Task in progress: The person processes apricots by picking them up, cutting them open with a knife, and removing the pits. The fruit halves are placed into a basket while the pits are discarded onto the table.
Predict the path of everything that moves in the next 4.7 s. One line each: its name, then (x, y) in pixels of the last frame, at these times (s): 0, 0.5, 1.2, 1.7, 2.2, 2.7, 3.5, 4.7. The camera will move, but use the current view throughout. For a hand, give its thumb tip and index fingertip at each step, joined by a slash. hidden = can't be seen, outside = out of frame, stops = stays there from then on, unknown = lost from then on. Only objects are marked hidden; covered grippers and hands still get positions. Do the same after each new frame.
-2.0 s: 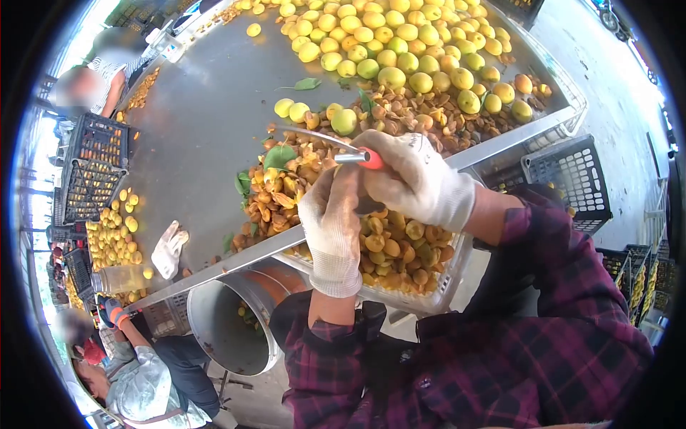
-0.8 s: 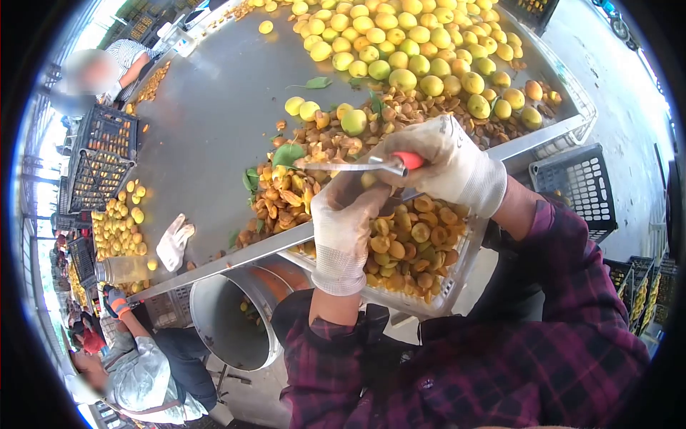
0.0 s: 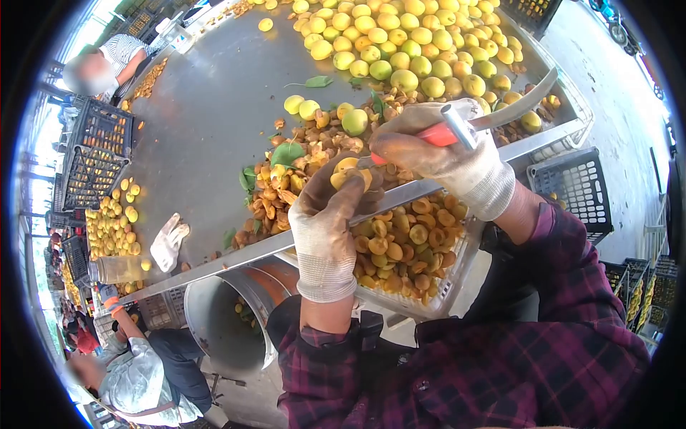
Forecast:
red-handled curved knife: (456, 128) (417, 120) (457, 98) (445, 106) (400, 138) (424, 92) (399, 111) (367, 125)
small yellow apricot: (350, 175) (355, 179) (342, 166) (352, 169) (352, 162) (386, 167) hidden hidden
large yellow apricot: (473, 86) (473, 86) (473, 86) (473, 86) (473, 86) (473, 86) (473, 86) (367, 168)
left hand: (352, 178)/(351, 160) (358, 179)/(355, 158) (338, 162)/(344, 148) (353, 167)/(348, 150) (355, 159)/(353, 151) (391, 162)/(390, 151) (431, 221)/(432, 198) (380, 189)/(346, 143)
right hand: (388, 149)/(380, 141) (396, 106)/(389, 125) (403, 90)/(398, 105) (386, 106)/(390, 123) (393, 109)/(382, 128) (433, 63)/(414, 72) (395, 120)/(399, 102) (370, 159)/(361, 155)

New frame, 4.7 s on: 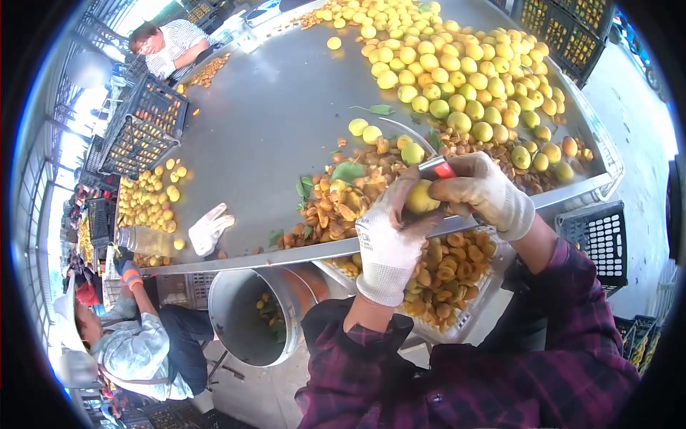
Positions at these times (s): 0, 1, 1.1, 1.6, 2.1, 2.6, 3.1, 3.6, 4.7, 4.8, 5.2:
red-handled curved knife: (433, 163) (438, 185) (436, 186) (429, 189) (408, 190) (408, 179) (398, 192) (403, 194) (392, 203) (379, 196) (416, 223)
large yellow apricot: (421, 197) (384, 180) (383, 179) (387, 178) (383, 178) (393, 176) (380, 184) (379, 184) (376, 198) (376, 198) (342, 191)
left hand: (435, 217)/(414, 175) (398, 189)/(382, 150) (396, 186)/(381, 150) (398, 179)/(388, 155) (402, 179)/(389, 168) (398, 180)/(392, 172) (373, 166)/(382, 176) (374, 171)/(395, 182) (390, 200)/(386, 201) (390, 203)/(390, 202) (344, 199)/(361, 184)
right hand: (433, 192)/(423, 186) (447, 195)/(443, 197) (445, 198)/(444, 197) (436, 206)/(440, 192) (417, 214)/(417, 200) (414, 209)/(417, 196) (399, 214)/(403, 200) (401, 210)/(392, 223) (398, 235)/(393, 241) (397, 246)/(380, 234) (414, 247)/(423, 259)

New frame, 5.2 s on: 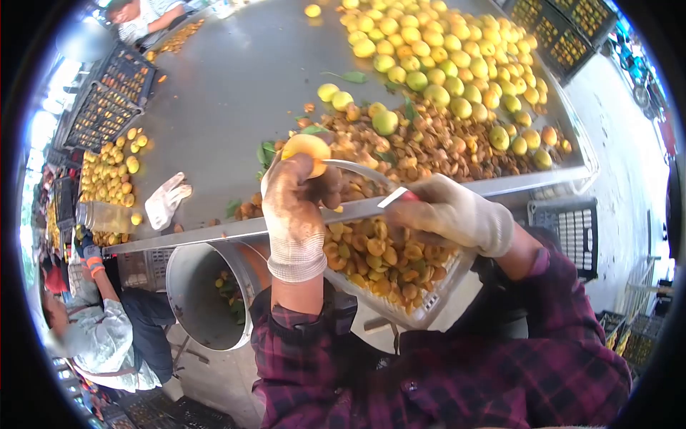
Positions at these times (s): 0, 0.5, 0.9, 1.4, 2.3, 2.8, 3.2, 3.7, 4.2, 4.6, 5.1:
red-handled curved knife: (390, 190) (406, 171) (430, 111) (455, 132) (502, 107) (490, 113) (510, 105) (474, 101) (488, 103) (482, 93) (459, 120)
large yellow apricot: (307, 154) (384, 173) (396, 167) (404, 170) (429, 189) (435, 176) (439, 166) (411, 185) (407, 180) (404, 175) (364, 162)
left hand: (308, 157)/(328, 143) (386, 182)/(400, 162) (385, 201)/(398, 170) (419, 185)/(400, 142) (445, 201)/(434, 171) (438, 188)/(438, 163) (440, 161)/(434, 145) (413, 178)/(408, 151) (408, 151)/(403, 141) (413, 152)/(392, 142) (331, 137)/(365, 132)
right hand: (388, 217)/(396, 231) (401, 195)/(391, 155) (421, 130)/(405, 134) (427, 149)/(423, 146) (486, 93)/(481, 138) (463, 97)/(470, 128) (491, 84)/(486, 131) (452, 87)/(455, 135) (464, 84)/(466, 132) (451, 79)/(455, 132) (396, 131)/(390, 119)

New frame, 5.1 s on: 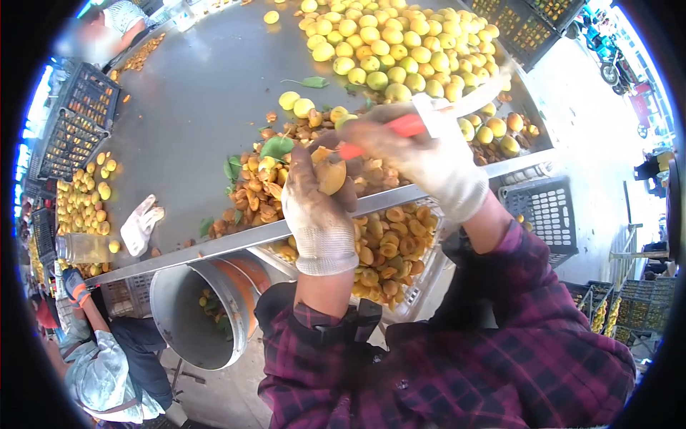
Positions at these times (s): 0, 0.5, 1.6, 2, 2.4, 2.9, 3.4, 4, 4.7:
red-handled curved knife: (418, 122) (433, 144) (419, 138) (410, 157) (392, 176) (391, 140) (383, 154) (392, 142) (400, 138)
large yellow apricot: (328, 171) (316, 166) (306, 159) (299, 170) (293, 179) (294, 180) (332, 189) (325, 189) (328, 194)
left hand: (294, 150)/(327, 140) (283, 149)/(312, 137) (293, 157)/(296, 137) (282, 165)/(294, 146) (264, 165)/(299, 152) (260, 159)/(293, 156) (302, 154)/(325, 162) (289, 155)/(322, 158) (332, 164)/(330, 156)
right hand: (356, 140)/(348, 128) (367, 137)/(355, 145) (355, 138)/(348, 142) (359, 144)/(342, 145) (330, 167)/(311, 178) (342, 132)/(331, 139) (373, 140)/(360, 151) (368, 132)/(354, 150) (381, 110)/(358, 135)

